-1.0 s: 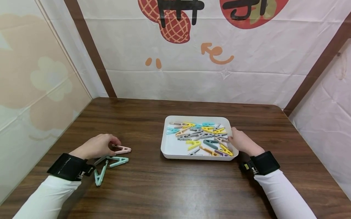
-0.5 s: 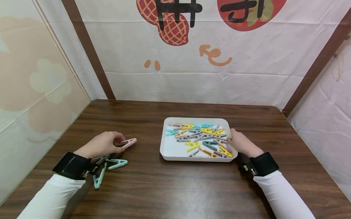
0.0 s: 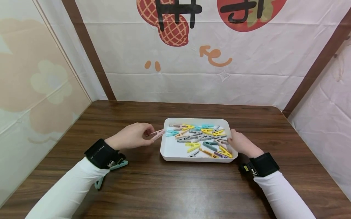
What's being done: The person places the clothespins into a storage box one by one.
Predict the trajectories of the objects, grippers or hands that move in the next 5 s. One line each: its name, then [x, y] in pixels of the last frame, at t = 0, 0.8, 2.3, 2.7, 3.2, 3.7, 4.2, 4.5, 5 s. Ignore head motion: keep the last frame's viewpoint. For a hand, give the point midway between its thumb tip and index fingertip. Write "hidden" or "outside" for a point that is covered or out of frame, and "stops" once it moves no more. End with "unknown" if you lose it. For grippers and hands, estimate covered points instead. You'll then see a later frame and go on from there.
pink clothespin: [157, 134] [177, 145] [176, 143] stops
mint green clothespin: [121, 164] [121, 164] [121, 164] [121, 164] [121, 164] [119, 162] [121, 157] [126, 150] [142, 139]
left hand: [147, 138] [167, 144] [150, 134] [128, 136] [116, 156] [111, 163] [113, 160] [119, 153] [135, 140]

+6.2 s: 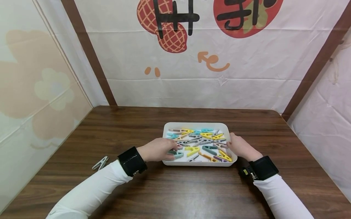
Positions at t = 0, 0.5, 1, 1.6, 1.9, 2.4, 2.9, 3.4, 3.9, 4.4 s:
gray clothespin: [101, 163] [101, 163] [101, 163] [101, 163] [101, 163] [101, 163] [102, 162] [107, 156] [132, 142] [163, 144]
left hand: [169, 155] [170, 154] [170, 154] [141, 141] [119, 143] [98, 156] [94, 164] [99, 159] [124, 145] [154, 147]

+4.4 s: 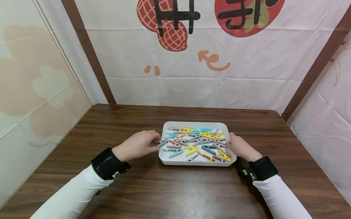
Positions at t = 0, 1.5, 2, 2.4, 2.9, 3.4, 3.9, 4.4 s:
gray clothespin: [162, 143] [170, 157] stops
mint green clothespin: [98, 183] [98, 183] [98, 183] [98, 183] [98, 183] [99, 182] [103, 172] [135, 148]
left hand: [153, 146] [162, 156] [134, 144] [104, 158] [89, 176] [94, 178] [100, 169] [132, 149]

